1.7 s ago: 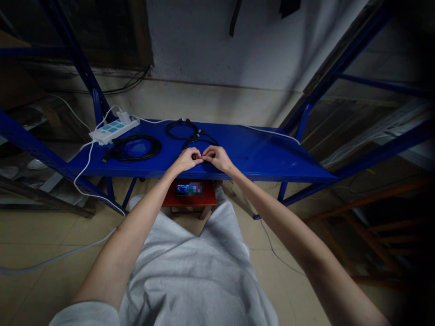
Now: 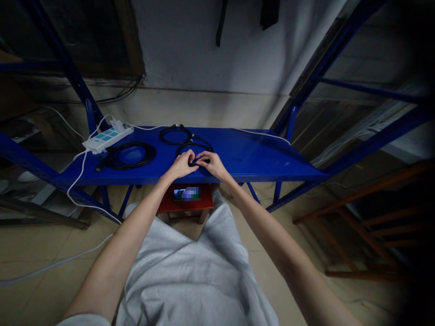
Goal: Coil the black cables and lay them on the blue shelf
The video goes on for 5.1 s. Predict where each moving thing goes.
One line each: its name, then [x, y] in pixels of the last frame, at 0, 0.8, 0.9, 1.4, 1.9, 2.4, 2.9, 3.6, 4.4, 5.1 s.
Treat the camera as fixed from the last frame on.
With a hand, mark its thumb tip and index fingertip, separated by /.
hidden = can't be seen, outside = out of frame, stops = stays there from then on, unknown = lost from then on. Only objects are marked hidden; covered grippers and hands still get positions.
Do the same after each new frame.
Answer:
left hand: [198, 167]/[194, 161] [198, 165]/[197, 168] [198, 164]/[198, 167] [197, 162]/[197, 165] [195, 161]/[195, 164] [190, 156]/[191, 158] [197, 169]/[195, 168] [196, 165]/[196, 166] stops

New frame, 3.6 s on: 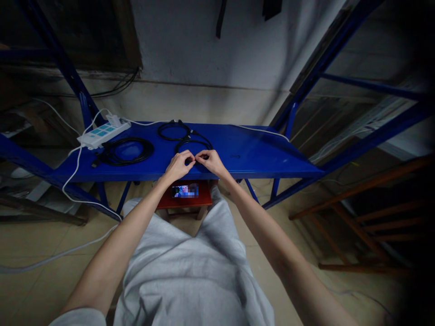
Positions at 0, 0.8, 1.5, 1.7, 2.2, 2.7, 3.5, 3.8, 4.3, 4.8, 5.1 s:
left hand: [194, 161]/[195, 163] [193, 160]/[192, 161] [192, 160]/[191, 160] [191, 159]/[191, 161] [190, 158]/[190, 159] [188, 157]/[188, 158] [190, 158]/[190, 155] [190, 159]/[190, 155] [188, 158]/[188, 160] stops
right hand: [196, 158]/[194, 159] [195, 159]/[193, 158] [194, 156]/[193, 155] [199, 157]/[197, 160] [196, 157]/[194, 160] [189, 157]/[188, 151] [192, 155]/[191, 155] [191, 155]/[190, 155] [188, 156]/[188, 155] [193, 157]/[191, 150] [189, 156]/[189, 157]

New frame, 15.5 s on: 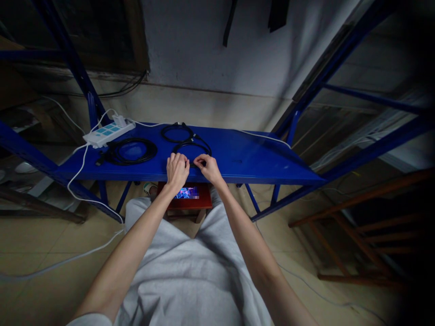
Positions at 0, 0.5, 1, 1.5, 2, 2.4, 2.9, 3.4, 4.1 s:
right hand: [195, 162]/[193, 163] [195, 163]/[195, 162] [192, 164]/[191, 161] [190, 162]/[188, 163] [189, 164]/[187, 165] [185, 165]/[187, 166] [189, 162]/[188, 165] [192, 164]/[190, 164] [194, 162]/[190, 165]

